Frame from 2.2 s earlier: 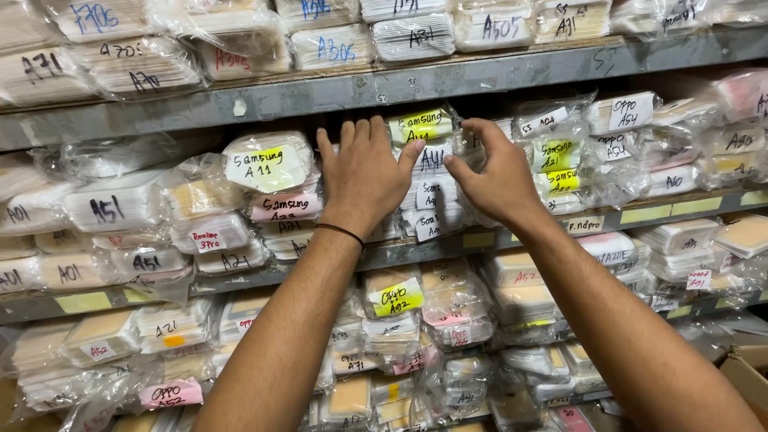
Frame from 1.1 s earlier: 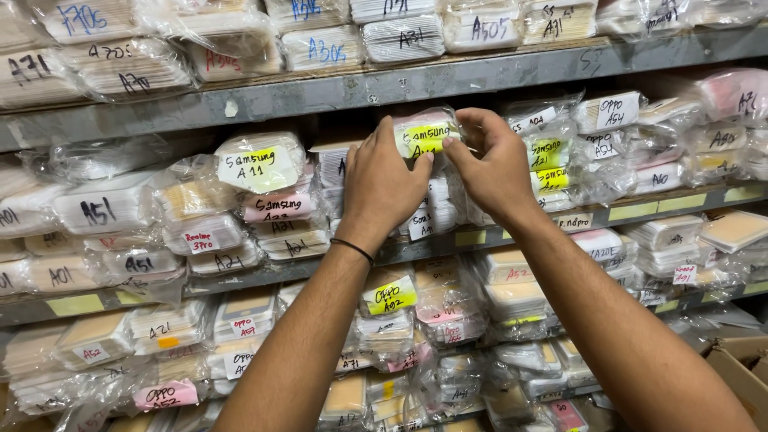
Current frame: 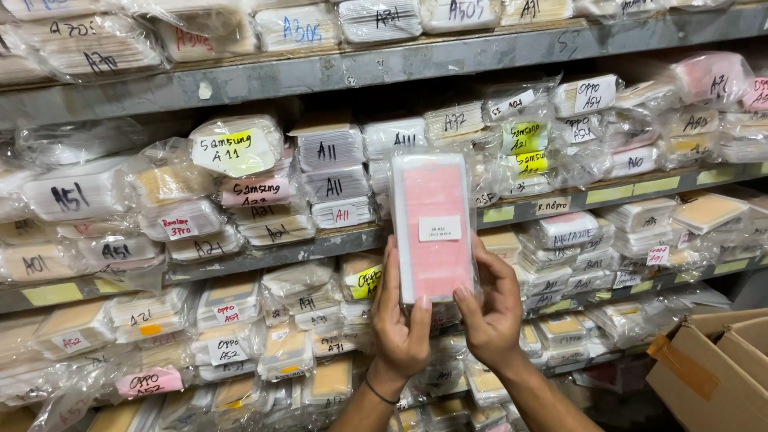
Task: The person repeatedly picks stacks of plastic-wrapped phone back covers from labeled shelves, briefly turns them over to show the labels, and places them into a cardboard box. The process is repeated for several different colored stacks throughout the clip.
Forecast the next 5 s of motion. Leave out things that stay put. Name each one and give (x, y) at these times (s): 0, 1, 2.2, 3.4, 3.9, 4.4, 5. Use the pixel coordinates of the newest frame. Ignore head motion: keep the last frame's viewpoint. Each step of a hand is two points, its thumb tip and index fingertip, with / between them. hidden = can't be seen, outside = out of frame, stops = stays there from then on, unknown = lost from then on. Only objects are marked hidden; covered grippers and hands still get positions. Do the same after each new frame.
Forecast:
wrapped pink cover stack with yellow Samsung label: (433, 228) (429, 262) (440, 268) (447, 267) (439, 266) (421, 275) (411, 282)
left hand: (423, 299)/(391, 252) (443, 338)/(401, 257) (437, 322)/(402, 254) (443, 298)/(428, 257) (441, 306)/(400, 256) (440, 327)/(430, 259) (381, 304)/(419, 274)
right hand: (458, 292)/(475, 250) (443, 339)/(484, 312) (459, 340)/(483, 311) (465, 333)/(489, 312) (460, 328)/(480, 303) (441, 371)/(451, 320) (425, 344)/(436, 296)

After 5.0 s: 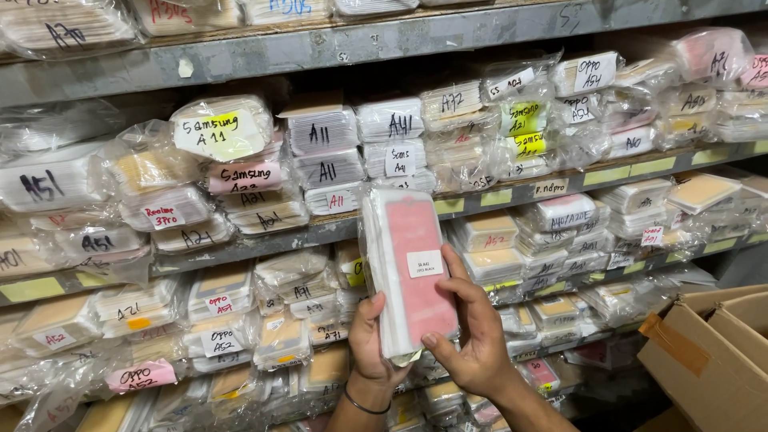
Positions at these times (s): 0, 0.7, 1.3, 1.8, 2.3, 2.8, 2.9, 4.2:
wrapped pink cover stack with yellow Samsung label: (410, 271) (434, 278) (500, 276) (613, 260) outside outside outside outside
left hand: (379, 294)/(418, 262) (399, 308)/(439, 269) (458, 296)/(453, 245) (559, 258)/(556, 220) (726, 262)/(728, 203) outside outside outside
right hand: (426, 334)/(437, 285) (477, 288)/(481, 251) (536, 284)/(541, 239) (641, 276)/(636, 229) outside outside outside outside

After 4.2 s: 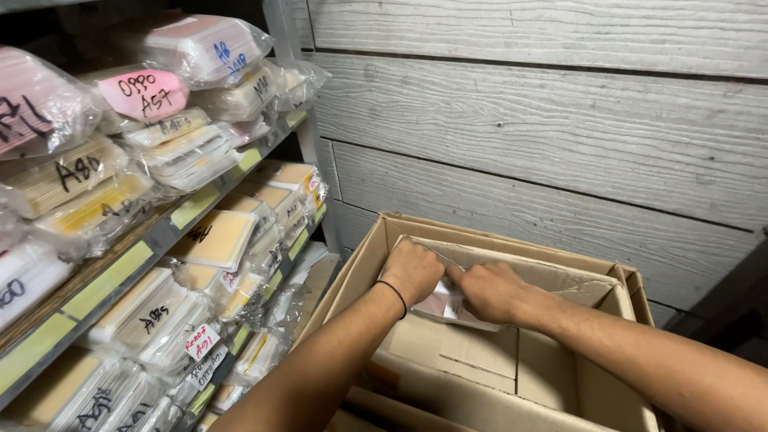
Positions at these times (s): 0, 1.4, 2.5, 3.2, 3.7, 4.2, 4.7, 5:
wrapped pink cover stack with yellow Samsung label: (451, 300) (455, 311) (462, 334) outside hidden hidden hidden hidden
left hand: (430, 271)/(429, 275) (424, 290)/(423, 298) (381, 294)/(383, 255) outside unknown
right hand: (467, 304)/(459, 284) (470, 301)/(465, 296) (430, 308)/(424, 287) outside/(125, 364) unknown

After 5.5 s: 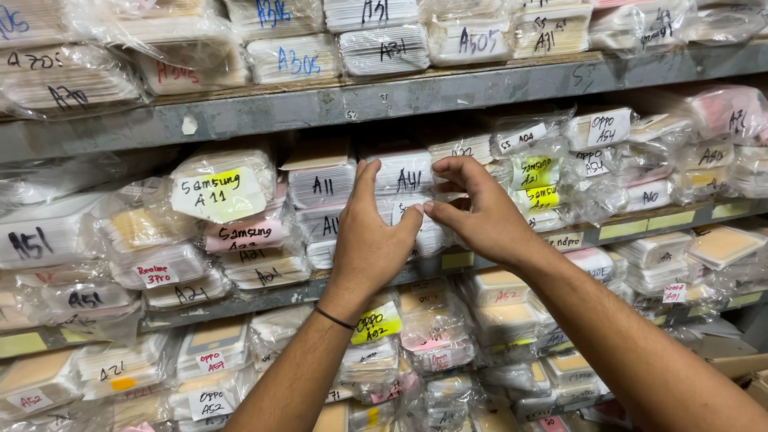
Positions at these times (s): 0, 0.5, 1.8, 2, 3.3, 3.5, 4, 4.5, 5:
wrapped pink cover stack marked A41: (400, 172) (402, 171) (408, 181) (409, 179) (410, 201) (409, 204) (416, 232) (426, 252) (434, 257)
left hand: (415, 212)/(377, 163) (412, 213)/(382, 164) (409, 185)/(371, 161) (413, 190)/(365, 166) (409, 237)/(368, 201) (401, 251)/(366, 209) (399, 303)/(369, 249) (409, 329)/(377, 271) (419, 333)/(385, 271)
right hand: (427, 206)/(434, 166) (434, 207)/(441, 168) (442, 190)/(454, 162) (437, 190)/(451, 164) (451, 232)/(454, 202) (449, 243)/(454, 212) (451, 301)/(464, 257) (462, 324)/(475, 280) (470, 336)/(487, 293)

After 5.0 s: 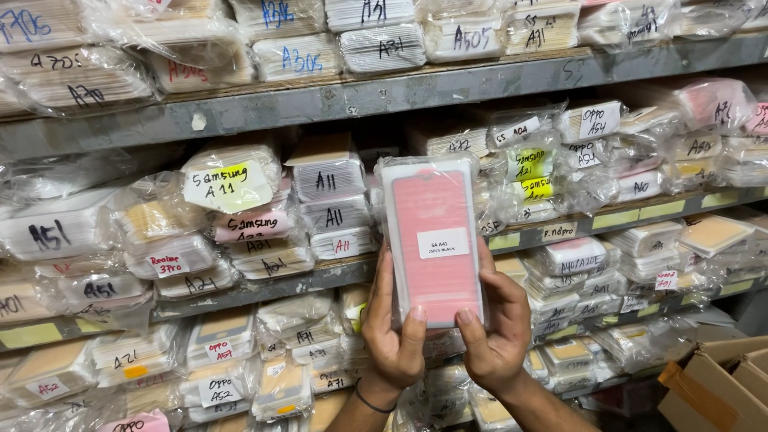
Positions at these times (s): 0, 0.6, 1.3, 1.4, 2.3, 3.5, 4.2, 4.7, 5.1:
wrapped pink cover stack marked A41: (432, 242) (423, 258) (435, 265) (434, 264) (417, 266) (424, 264) (504, 258) (646, 271) outside
left hand: (418, 310)/(386, 254) (411, 314)/(390, 240) (414, 319)/(405, 243) (416, 316)/(405, 243) (391, 309)/(401, 266) (405, 302)/(395, 247) (493, 291)/(474, 242) (591, 271)/(559, 218) (706, 281)/(679, 221)
right hand: (466, 313)/(481, 273) (426, 361)/(467, 286) (436, 386)/(472, 278) (437, 383)/(472, 276) (420, 376)/(465, 266) (436, 366)/(476, 267) (556, 310)/(568, 255) (726, 318)/(740, 253) outside

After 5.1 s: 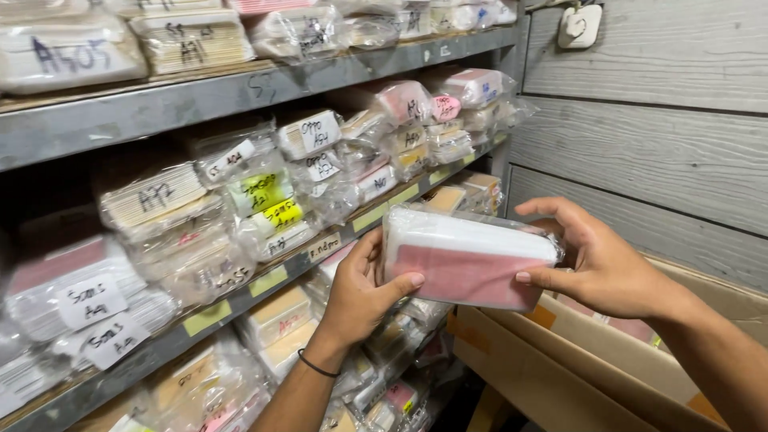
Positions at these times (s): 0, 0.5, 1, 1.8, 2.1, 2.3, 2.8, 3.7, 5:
wrapped pink cover stack marked A41: (470, 258) (554, 226) (616, 241) (618, 293) (613, 298) (613, 307) (610, 321) (613, 311) (575, 305)
left hand: (419, 278)/(396, 222) (508, 241)/(499, 189) (569, 248)/(574, 211) (574, 285)/(585, 262) (590, 273)/(586, 269) (589, 278)/(583, 282) (589, 291)/(588, 289) (581, 288)/(587, 294) (343, 259)/(306, 214)
right hand: (524, 275)/(518, 213) (596, 255)/(589, 207) (660, 269)/(647, 223) (644, 312)/(634, 277) (640, 316)/(634, 284) (639, 324)/(633, 290) (633, 346)/(628, 307) (631, 340)/(630, 304) (398, 252)/(389, 217)

